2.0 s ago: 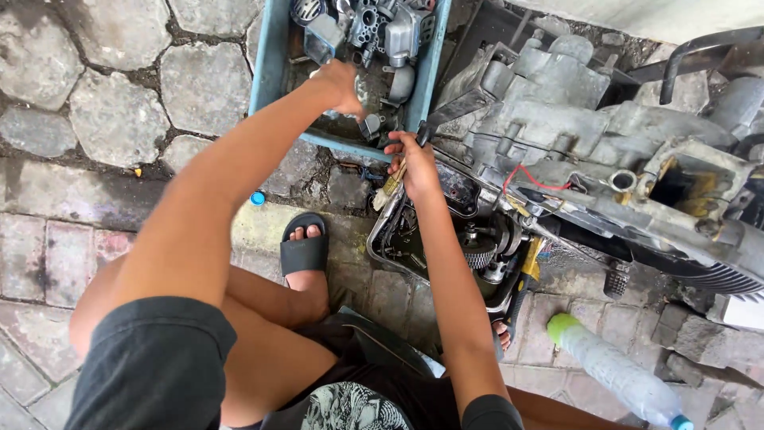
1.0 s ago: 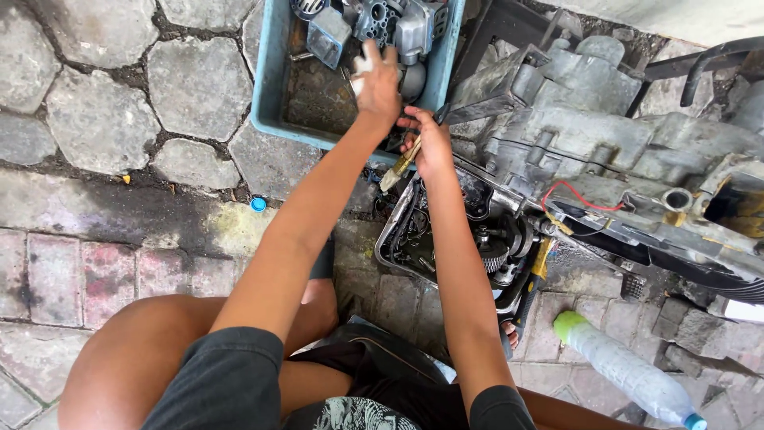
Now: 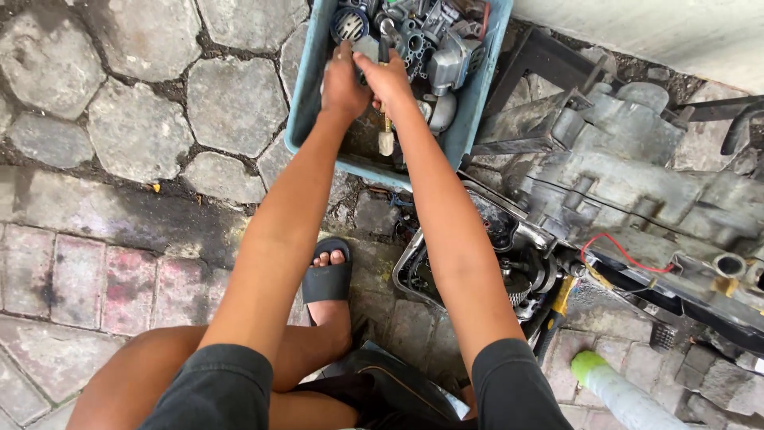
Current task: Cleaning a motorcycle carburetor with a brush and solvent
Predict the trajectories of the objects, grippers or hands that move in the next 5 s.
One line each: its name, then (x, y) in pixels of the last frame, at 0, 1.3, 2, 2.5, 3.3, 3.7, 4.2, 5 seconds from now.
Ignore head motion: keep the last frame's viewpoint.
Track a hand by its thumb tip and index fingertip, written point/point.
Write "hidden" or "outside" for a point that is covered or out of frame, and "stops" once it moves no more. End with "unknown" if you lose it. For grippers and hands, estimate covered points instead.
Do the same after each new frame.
wooden paintbrush with black handle tip: (386, 96) outside outside outside outside outside outside outside
square metal housing with blue gasket: (363, 54) (691, 388) (667, 407) (683, 428) outside outside outside outside
left hand: (363, 86)/(349, 43) (710, 296)/(684, 291) (649, 376)/(608, 321) (647, 379)/(621, 331) outside/(626, 327) outside/(715, 402) outside/(650, 394) outside/(626, 318)
right hand: (355, 52)/(386, 52) outside outside outside outside outside outside outside

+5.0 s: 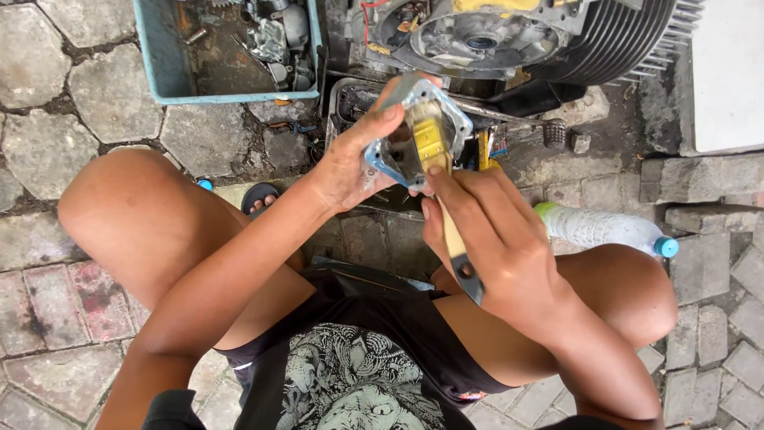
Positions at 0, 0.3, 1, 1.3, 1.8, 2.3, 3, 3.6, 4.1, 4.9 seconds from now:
wooden paintbrush with black handle tip: (446, 197) (442, 210) (483, 214) (504, 196) (479, 210) (485, 218) (458, 232) (480, 195) (474, 209) (512, 197)
square metal housing with blue gasket: (417, 133) (423, 137) (418, 135) (413, 132) (409, 138) (420, 143) (419, 144) (425, 137) stops
left hand: (394, 116)/(410, 78) (413, 145)/(437, 97) (422, 139)/(431, 96) (405, 151)/(428, 82) (394, 153)/(437, 98) (404, 148)/(448, 102) (400, 104)/(447, 105) (402, 107)/(441, 92) (429, 146)/(446, 106) (445, 183)/(445, 96)
right hand: (428, 203)/(431, 178) (426, 208)/(429, 189) (466, 216)/(458, 190) (483, 184)/(464, 189) (463, 207)/(444, 202) (472, 212)/(472, 212) (445, 238)/(458, 238) (464, 208)/(481, 209) (450, 207)/(468, 203) (496, 207)/(507, 213)

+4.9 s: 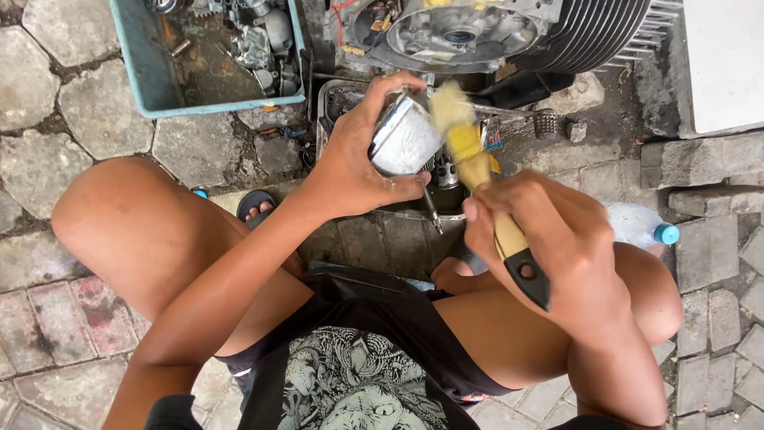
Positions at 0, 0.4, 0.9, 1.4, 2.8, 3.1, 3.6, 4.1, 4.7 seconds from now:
wooden paintbrush with black handle tip: (489, 193) (547, 207) (545, 213) (522, 198) (525, 167) (499, 177) (477, 188) (492, 170) (501, 225)
square metal housing with blue gasket: (406, 136) (413, 148) (404, 158) (399, 150) (387, 139) (373, 111) (374, 127) (380, 139) (361, 181)
left hand: (427, 182)/(419, 92) (428, 208)/(413, 97) (429, 210)/(397, 114) (420, 189)/(389, 102) (370, 123)/(431, 107) (364, 71)/(409, 74) (352, 52)/(414, 108) (375, 70)/(423, 121) (370, 147)/(405, 173)
right hand: (474, 206)/(485, 210) (582, 190)/(567, 220) (579, 181)/(537, 197) (518, 198)/(528, 203) (523, 168)/(528, 162) (487, 173)/(484, 176) (468, 210)/(471, 207) (492, 193)/(491, 177) (503, 231)/(500, 228)

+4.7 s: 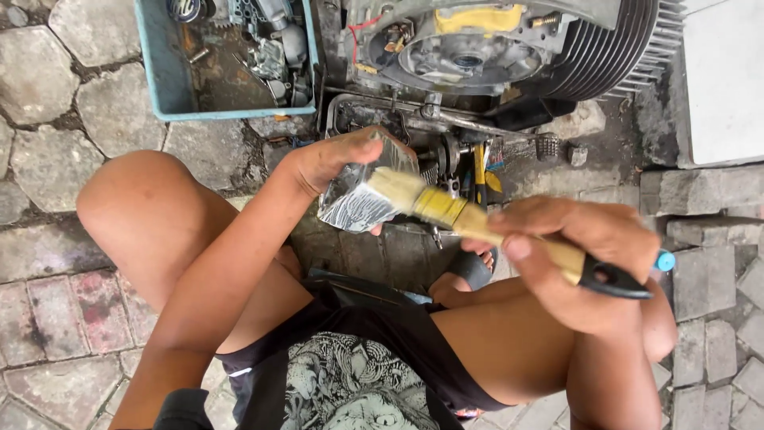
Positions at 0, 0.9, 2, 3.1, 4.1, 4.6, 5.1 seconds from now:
wooden paintbrush with black handle tip: (501, 233) (507, 228) (466, 210) (434, 187) (451, 173) (450, 183) (436, 188)
square metal housing with blue gasket: (366, 185) (364, 171) (373, 103) (357, 73) (318, 24) (324, 38) (378, 121)
left hand: (377, 152)/(409, 180) (365, 108)/(413, 178) (334, 63)/(398, 75) (294, 54)/(379, 50) outside outside (317, 60)/(394, 71)
right hand: (503, 238)/(500, 235) (511, 232)/(519, 236) (462, 234)/(459, 213) (436, 211)/(422, 192) (453, 199)/(441, 174) (451, 208)/(440, 182) (435, 214)/(425, 191)

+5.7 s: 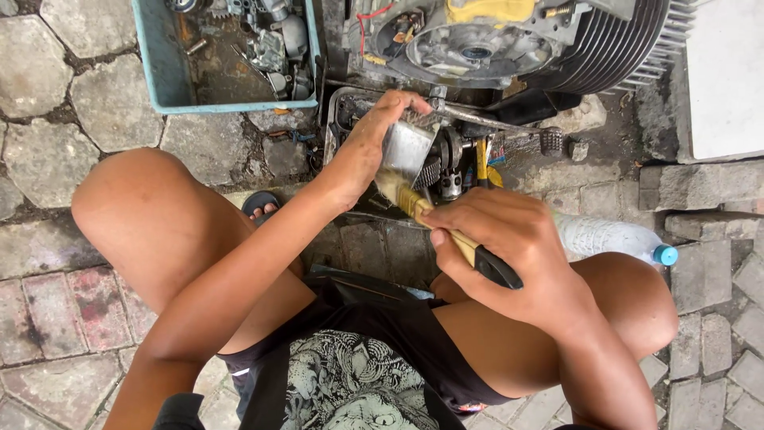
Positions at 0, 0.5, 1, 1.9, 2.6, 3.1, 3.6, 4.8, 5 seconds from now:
wooden paintbrush with black handle tip: (446, 227) (481, 214) (465, 209) (452, 226) (449, 217) (452, 216) (461, 206) (420, 209) (455, 202)
square metal housing with blue gasket: (405, 149) (404, 156) (415, 167) (404, 174) (411, 160) (409, 160) (404, 151) (393, 133) (401, 149)
left hand: (400, 100)/(423, 116) (398, 107)/(421, 120) (403, 117)/(427, 130) (400, 116)/(425, 139) (396, 104)/(406, 127) (397, 106)/(413, 133) (401, 115)/(404, 115) (371, 97)/(356, 113) (395, 132)/(411, 137)
right hand: (432, 232)/(423, 229) (470, 219)/(465, 217) (457, 219)/(447, 207) (430, 237)/(418, 225) (440, 219)/(441, 221) (435, 223)/(427, 210) (443, 210)/(437, 184) (411, 207)/(409, 197) (449, 194)/(436, 203)

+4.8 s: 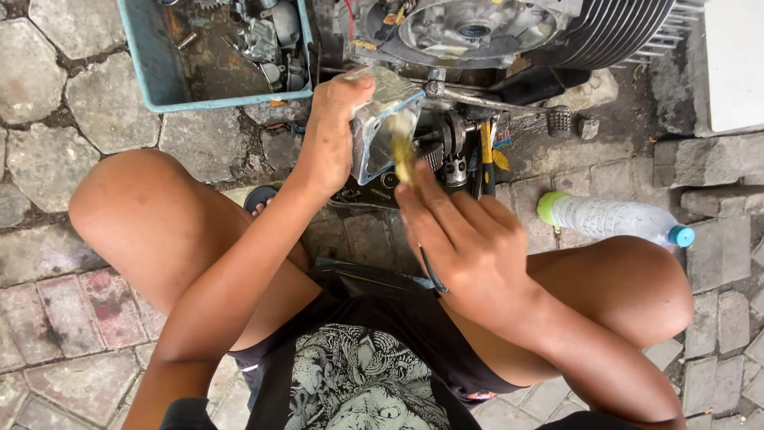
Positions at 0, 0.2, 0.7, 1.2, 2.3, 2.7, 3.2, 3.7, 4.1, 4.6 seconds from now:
wooden paintbrush with black handle tip: (415, 203) (452, 194) (415, 205) (430, 211) (456, 219) (504, 212) (513, 226) (507, 175) (451, 179) (432, 195)
square metal housing with blue gasket: (386, 122) (395, 140) (373, 120) (391, 149) (387, 138) (393, 145) (403, 150) (395, 155) (383, 143) (382, 131)
left hand: (361, 85)/(347, 103) (387, 122)/(406, 126) (344, 76)/(359, 85) (363, 101)/(365, 105) (376, 139)/(379, 83) (385, 148)/(385, 91) (379, 152)/(397, 103) (341, 100)/(398, 105) (328, 77)/(409, 85) (332, 63)/(385, 72)
right hand: (406, 201)/(404, 191) (445, 186)/(432, 196) (408, 215)/(402, 204) (420, 212)/(415, 212) (435, 219)/(428, 202) (509, 235)/(501, 219) (517, 228)/(499, 217) (534, 162)/(520, 175) (453, 220)/(447, 193) (454, 243)/(427, 216)

